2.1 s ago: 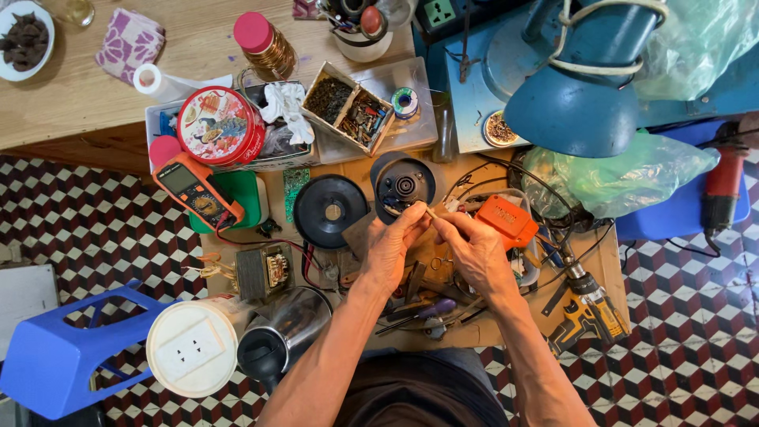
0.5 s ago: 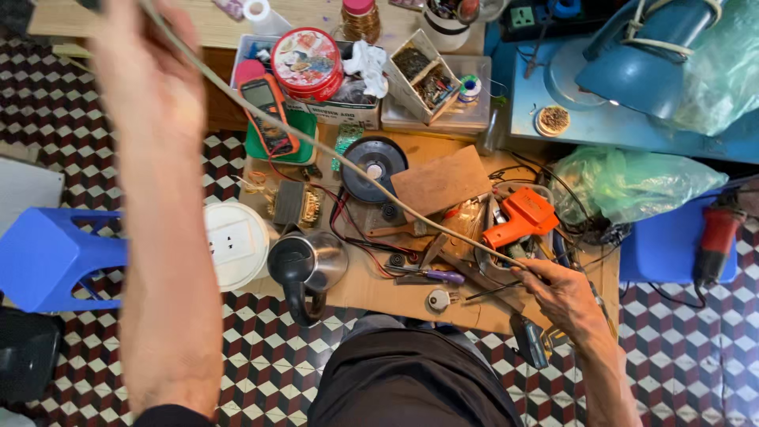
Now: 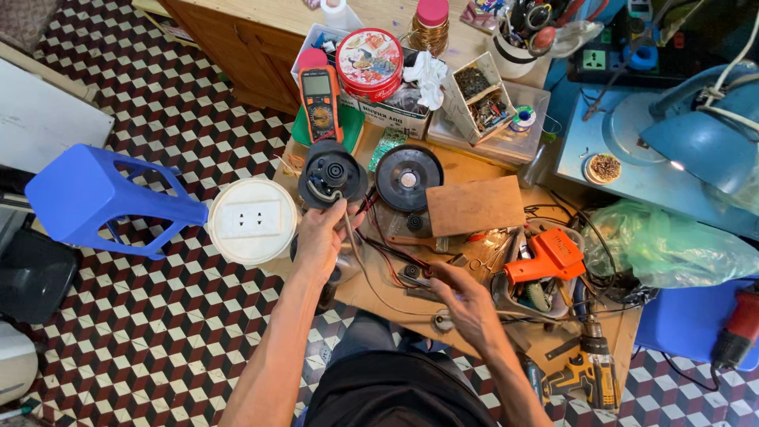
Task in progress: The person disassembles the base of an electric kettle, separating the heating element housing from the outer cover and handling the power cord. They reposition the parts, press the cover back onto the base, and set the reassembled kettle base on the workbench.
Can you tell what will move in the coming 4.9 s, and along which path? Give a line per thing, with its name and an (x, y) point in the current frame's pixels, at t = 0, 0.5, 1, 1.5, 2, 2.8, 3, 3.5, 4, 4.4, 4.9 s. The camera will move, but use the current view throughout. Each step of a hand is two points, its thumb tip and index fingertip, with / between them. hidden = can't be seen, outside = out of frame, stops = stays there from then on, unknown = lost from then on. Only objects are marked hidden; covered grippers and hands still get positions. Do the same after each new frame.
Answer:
small black kettle base housing with connector: (333, 174) (312, 163) (309, 156) (369, 151) (444, 189) (436, 188) (434, 190) (429, 195) (433, 190) (442, 193) (440, 193)
round black kettle base cover: (409, 179) (405, 175) (405, 180) (458, 204) (476, 217) (473, 220) (472, 221) (472, 222) (484, 226) (513, 226) (518, 224)
grey power cord with plug: (365, 275) (342, 226) (335, 217) (357, 232) (411, 281) (408, 276) (408, 279) (399, 278) (403, 277) stops
left hand: (341, 200)/(346, 195) (316, 190)/(320, 183) (311, 180)/(317, 175) (359, 179)/(370, 176) (437, 211)/(439, 211) (428, 207)/(427, 207) (426, 211)/(425, 207) (419, 213)/(420, 208) (423, 210)/(425, 204) stops
right hand: (435, 284)/(434, 265) (393, 184)/(383, 191) (400, 197)/(399, 198) (461, 248)/(460, 241) (486, 254)/(484, 245) (497, 249)/(494, 248) (495, 249)/(493, 249) (490, 253)/(490, 254) (491, 261)/(490, 254) (511, 265)/(515, 258) (515, 265)/(519, 258)

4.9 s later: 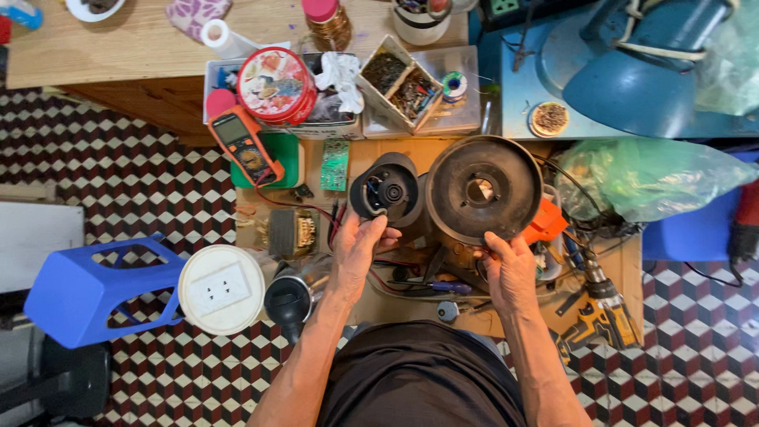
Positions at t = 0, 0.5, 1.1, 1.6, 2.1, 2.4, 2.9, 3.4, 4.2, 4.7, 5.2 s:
small black kettle base housing with connector: (388, 192) (384, 192) (385, 190) (383, 190) (374, 193) (368, 190) (367, 191) (371, 193) (375, 194) (432, 197) (440, 195)
round black kettle base cover: (483, 190) (491, 189) (499, 190) (500, 189) (496, 188) (481, 185) (453, 190) (451, 195) (452, 197) (546, 197) (543, 198)
grey power cord with plug: (382, 288) (380, 289) (380, 287) (379, 291) (376, 291) (378, 289) (376, 289) (378, 290) (370, 272) (396, 296) (391, 306)
left hand: (381, 219)/(383, 207) (379, 219)/(380, 205) (379, 218)/(382, 208) (377, 218)/(381, 209) (371, 221)/(375, 210) (368, 216)/(371, 207) (366, 218)/(368, 211) (369, 218)/(372, 213) (372, 220)/(374, 214) (416, 216)/(417, 209) (420, 211)/(393, 195)
right hand: (490, 235)/(494, 224) (498, 234)/(505, 217) (505, 236)/(515, 219) (503, 239)/(506, 225) (501, 239)/(503, 232) (489, 232)/(490, 220) (466, 230)/(466, 220) (464, 233)/(465, 225) (470, 235)/(468, 227) (545, 253)/(551, 234) (543, 255)/(552, 237)

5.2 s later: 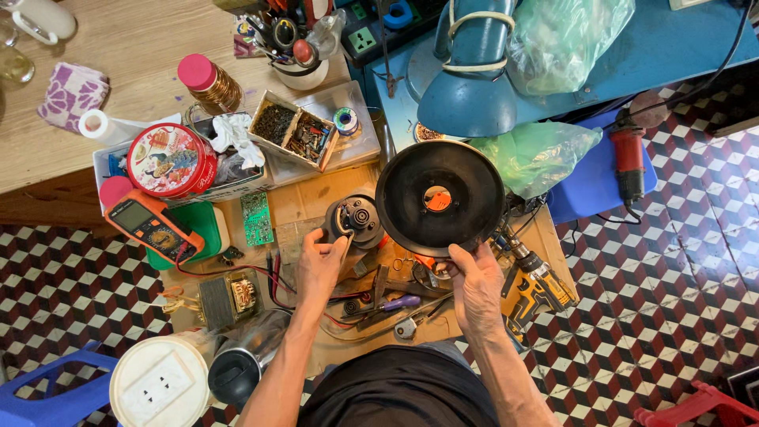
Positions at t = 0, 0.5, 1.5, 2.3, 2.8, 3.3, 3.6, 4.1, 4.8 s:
round black kettle base cover: (440, 198) (436, 202) (452, 216) (446, 207) (440, 214) (437, 218) (439, 221) stops
grey power cord with plug: (344, 338) (336, 266) (336, 266) (336, 266) (341, 260) (342, 263) (343, 268) (349, 270) (355, 261)
left hand: (345, 239)/(318, 230) (384, 224)/(386, 203) (421, 230)/(425, 217) (327, 183)/(334, 174) (348, 203)/(343, 198) (337, 215)/(335, 210) (334, 217)/(337, 216) (336, 218)/(342, 220) (339, 224)/(344, 218)
right hand: (454, 248)/(458, 229) (449, 247)/(449, 228) (487, 229)/(481, 216) (462, 232)/(451, 214) (452, 236)/(454, 221) (448, 238)/(452, 225) stops

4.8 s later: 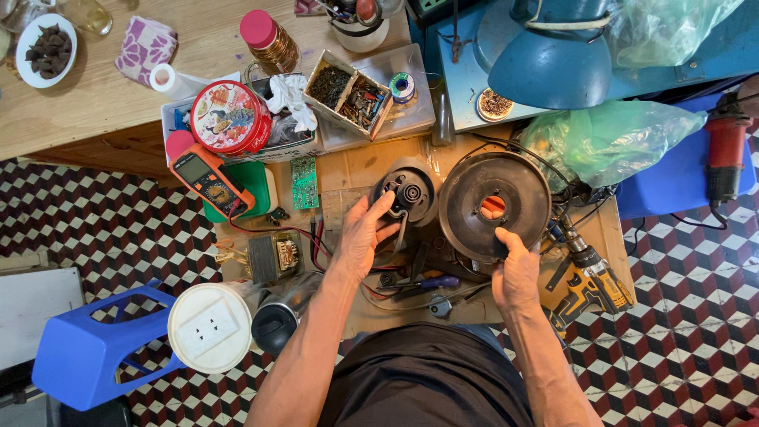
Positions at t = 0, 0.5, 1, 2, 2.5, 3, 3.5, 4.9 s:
small black kettle base housing with connector: (407, 195) (391, 198) (403, 190) (410, 190) (418, 186) (420, 185) (419, 189) (417, 194)
round black kettle base cover: (495, 208) (423, 191) (400, 193) (408, 189) (413, 183) (415, 182) (417, 186) (414, 193)
grey power cord with plug: (400, 237) (405, 309) (392, 310) (397, 299) (399, 295) (400, 292) (397, 292) (393, 294)
left hand: (387, 197)/(392, 191) (402, 200)/(409, 191) (357, 201)/(383, 193) (393, 196)/(398, 190) (401, 192)/(401, 184) (401, 192)/(404, 184) (396, 181)/(397, 182) (398, 189)/(399, 186)
right hand: (502, 230)/(509, 212) (435, 224)/(448, 185) (402, 249)/(413, 190) (442, 191)/(442, 185) (448, 190)/(447, 186) (451, 188)/(449, 181) (450, 193)/(449, 184) (446, 195)/(442, 189)

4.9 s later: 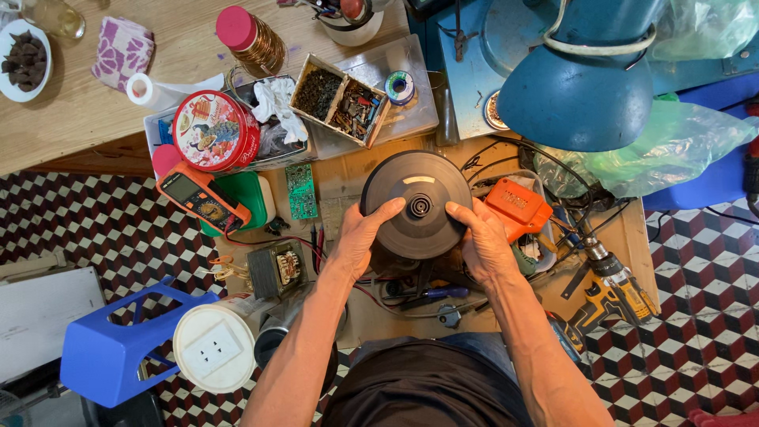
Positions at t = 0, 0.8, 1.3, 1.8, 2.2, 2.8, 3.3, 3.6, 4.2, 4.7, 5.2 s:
small black kettle base housing with connector: (420, 206) (424, 200) (420, 200) (412, 203) (409, 200) (418, 216) (421, 215) (426, 217) (441, 217) stops
round black kettle base cover: (416, 205) (420, 199) (418, 199) (410, 200) (407, 199) (418, 213) (418, 214) (423, 216) (436, 216) stops
left hand: (397, 206)/(399, 196) (406, 217)/(396, 195) (409, 218)/(403, 200) (401, 219)/(393, 199) (395, 214)/(384, 198) (399, 218)/(388, 208) (402, 217)/(404, 205) (401, 213)/(400, 207) (408, 211)/(407, 203) (411, 207)/(412, 199) (407, 207)/(407, 195)
right hand: (452, 206)/(448, 197) (457, 203)/(452, 192) (454, 204)/(451, 195) (445, 210)/(444, 192) (439, 215)/(439, 198) (446, 210)/(438, 198) (446, 214)/(436, 203) (450, 216)/(441, 202) (462, 222)/(458, 206) stops

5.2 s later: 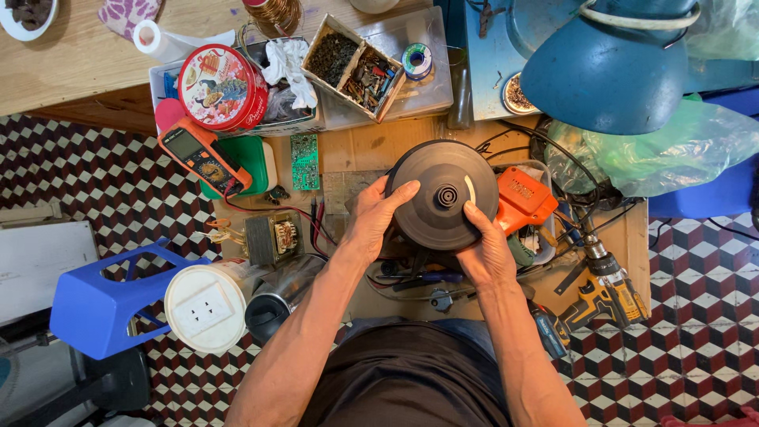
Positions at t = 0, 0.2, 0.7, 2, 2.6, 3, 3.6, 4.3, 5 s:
small black kettle base housing with connector: (446, 196) (445, 196) (438, 196) (425, 205) (413, 194) (413, 196) (412, 192) (448, 201) (448, 202)
round black kettle base cover: (442, 195) (441, 196) (435, 191) (422, 201) (412, 191) (411, 193) (414, 189) (453, 198) (452, 198)
left hand: (415, 186)/(416, 174) (414, 186)/(414, 174) (403, 190)/(407, 177) (411, 189)/(404, 182) (396, 183)/(394, 191) (394, 188)/(384, 192) (387, 183)/(350, 159) (447, 213)/(454, 188) (449, 215)/(452, 189)
right hand: (468, 207)/(468, 187) (467, 207)/(466, 188) (463, 204)/(460, 181) (453, 202)/(441, 186) (439, 196)/(431, 191) (441, 199)/(433, 192) (440, 196)/(435, 189) (474, 207)/(468, 196) (475, 210)/(474, 196)

